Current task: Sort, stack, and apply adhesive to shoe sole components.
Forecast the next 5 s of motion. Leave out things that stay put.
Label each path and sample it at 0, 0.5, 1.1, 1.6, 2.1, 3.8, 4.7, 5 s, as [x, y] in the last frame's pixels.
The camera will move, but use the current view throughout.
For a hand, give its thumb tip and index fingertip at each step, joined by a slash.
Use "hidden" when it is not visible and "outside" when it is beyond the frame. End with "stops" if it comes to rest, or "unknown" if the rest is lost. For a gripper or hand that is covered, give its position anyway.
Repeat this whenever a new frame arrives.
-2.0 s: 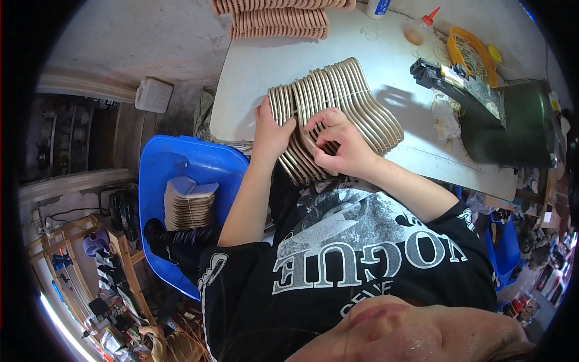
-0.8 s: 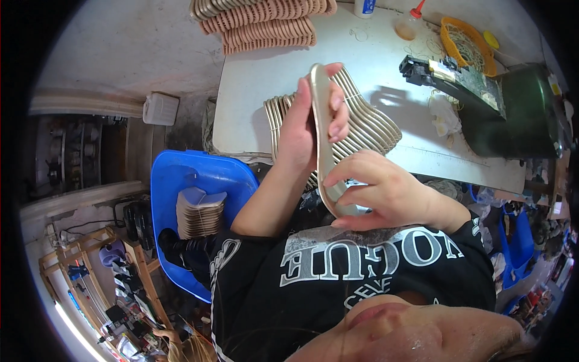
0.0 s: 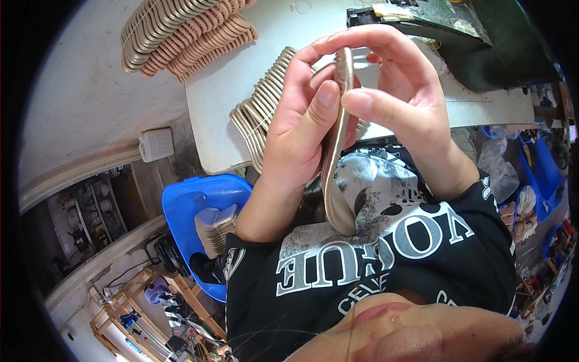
gold-wrapped shoe insole: [337, 140] [325, 96] [237, 87] [196, 62] [265, 63] [253, 78] [189, 118] [188, 109]
left hand: [319, 78]/[332, 42] [314, 50]/[284, 5] [281, 86]/[289, 47] [198, 86]/[260, 44] [224, 65]/[274, 75] [254, 93]/[250, 77] [234, 139]/[250, 115] [219, 146]/[249, 118]
right hand: [353, 102]/[331, 40] [345, 61]/[335, 30] [354, 77]/[314, 67] [313, 110]/[296, 83] [319, 116]/[309, 124] [315, 124]/[325, 110] [314, 134]/[281, 106] [304, 140]/[291, 116]

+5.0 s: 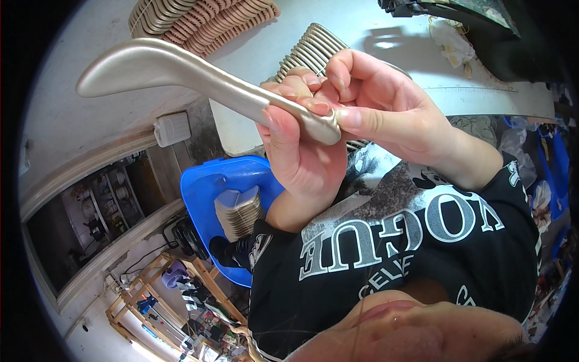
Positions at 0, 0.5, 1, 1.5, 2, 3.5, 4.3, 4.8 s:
gold-wrapped shoe insole: [215, 83] [221, 77] [216, 68] [294, 139] [282, 148] [350, 101] [382, 109] [360, 105]
white glue bottle with blue cap: outside outside outside outside outside [412, 16] [398, 21] outside
left hand: [252, 125]/[288, 94] [272, 120]/[305, 106] [280, 102]/[294, 78] [283, 102]/[332, 66] [256, 114]/[262, 88] [289, 83]/[351, 61] [330, 81]/[387, 61] [298, 81]/[349, 50]
right hand: [354, 120]/[337, 93] [343, 123]/[330, 104] [344, 131]/[324, 91] [327, 70]/[312, 58] outside [424, 57]/outside [427, 53]/[398, 2] outside

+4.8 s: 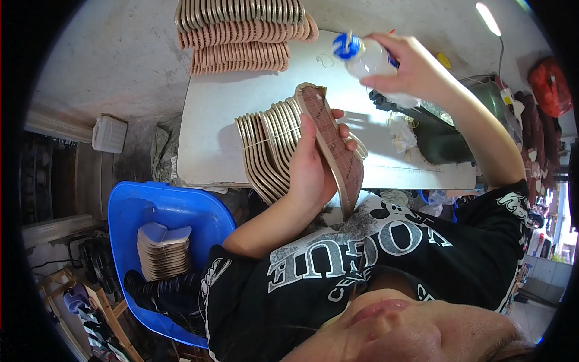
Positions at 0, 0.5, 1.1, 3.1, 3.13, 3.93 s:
gold-wrapped shoe insole: [332, 147] [310, 147] [321, 144] [367, 152] [368, 150] [344, 150]
white glue bottle with blue cap: [375, 68] [344, 40] [351, 47] stops
left hand: [296, 118]/[336, 110] [272, 120]/[309, 111] [286, 119]/[323, 111] [361, 152]/[368, 121] [364, 152]/[367, 120] [334, 107]/[351, 107]
right hand: [370, 85]/[361, 51] [338, 41]/[349, 38] [353, 111]/[321, 73] [391, 168]/[407, 114] [390, 164]/[408, 111] [412, 131]/[411, 112]

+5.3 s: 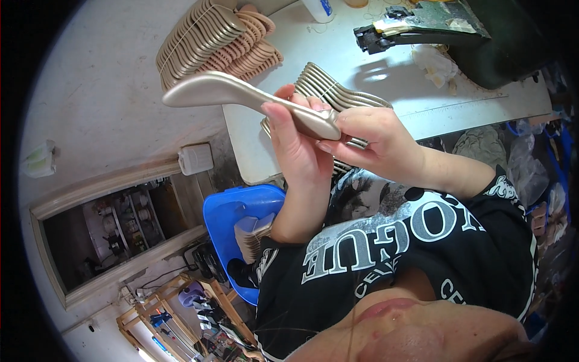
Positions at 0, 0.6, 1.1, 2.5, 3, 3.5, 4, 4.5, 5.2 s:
gold-wrapped shoe insole: [253, 98] [273, 80] [258, 92] [243, 110] [244, 111] [246, 111] [245, 106] [240, 114] [246, 121]
left hand: [255, 116]/[295, 83] [271, 96]/[300, 101] [267, 111]/[298, 112] [249, 144]/[296, 121] [252, 147]/[303, 130] [258, 146]/[306, 130] [257, 146]/[307, 131] [239, 141]/[289, 134] [250, 150]/[294, 134]
right hand: [330, 151]/[335, 140] [343, 118]/[343, 124] [343, 132]/[342, 135] [336, 147]/[334, 141] [341, 156]/[335, 147] [340, 151]/[335, 152] [341, 152]/[333, 152] [329, 145]/[323, 145] [325, 158]/[322, 149]

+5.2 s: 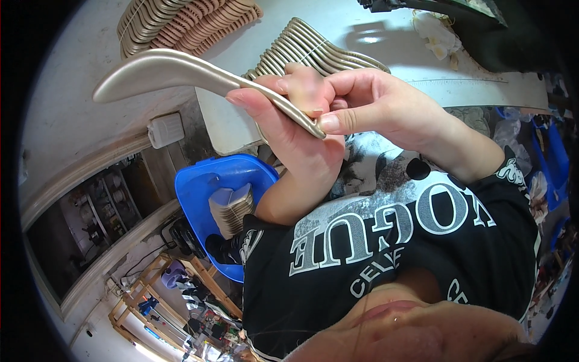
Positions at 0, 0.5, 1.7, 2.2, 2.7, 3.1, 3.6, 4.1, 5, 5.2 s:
gold-wrapped shoe insole: [215, 80] [189, 101] [255, 143] [336, 78] [370, 38] [411, 35] [352, 50] [351, 58] [357, 57] [352, 53]
left hand: [222, 119]/[284, 95] [215, 127]/[273, 93] [312, 136]/[308, 82] [309, 48]/[329, 40] outside/[379, 10] outside/[391, 31] [295, 26]/[290, 41] [319, 36]/[317, 44] [353, 65]/[347, 58] [348, 62]/[346, 57]
right hand: [323, 128]/[317, 116] [331, 115]/[331, 78] [331, 113]/[334, 141] [358, 32]/[345, 44] outside/[391, 18] outside/[391, 4] [394, 99]/[381, 77] [412, 98]/[385, 80] [375, 82]/[364, 65] [357, 68]/[350, 54]

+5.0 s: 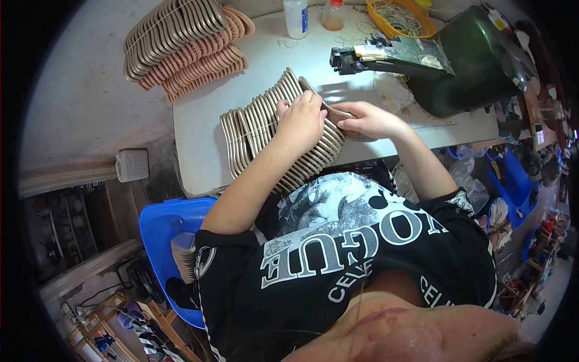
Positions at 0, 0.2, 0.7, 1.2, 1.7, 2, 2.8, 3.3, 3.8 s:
gold-wrapped shoe insole: [326, 107] [322, 103] [311, 106] hidden hidden hidden hidden hidden hidden
banded bundle of gold insoles: [280, 134] [280, 134] [280, 134] [276, 132] [275, 136] [276, 137] [285, 134] [279, 143] [142, 14]
left hand: [321, 113]/[317, 107] [318, 111]/[316, 106] [298, 126]/[302, 114] [246, 146]/[230, 162] [251, 155]/[241, 164] [247, 152]/[236, 161] [255, 149]/[242, 151] [243, 171]/[238, 148] [97, 47]/[107, 41]
right hand: [339, 128]/[330, 114] [325, 116]/[319, 104] [311, 113]/[305, 96] [301, 113]/[320, 109] [274, 124]/[276, 105] [253, 120]/[253, 104] [319, 120]/[319, 106] [335, 161]/[325, 112] outside

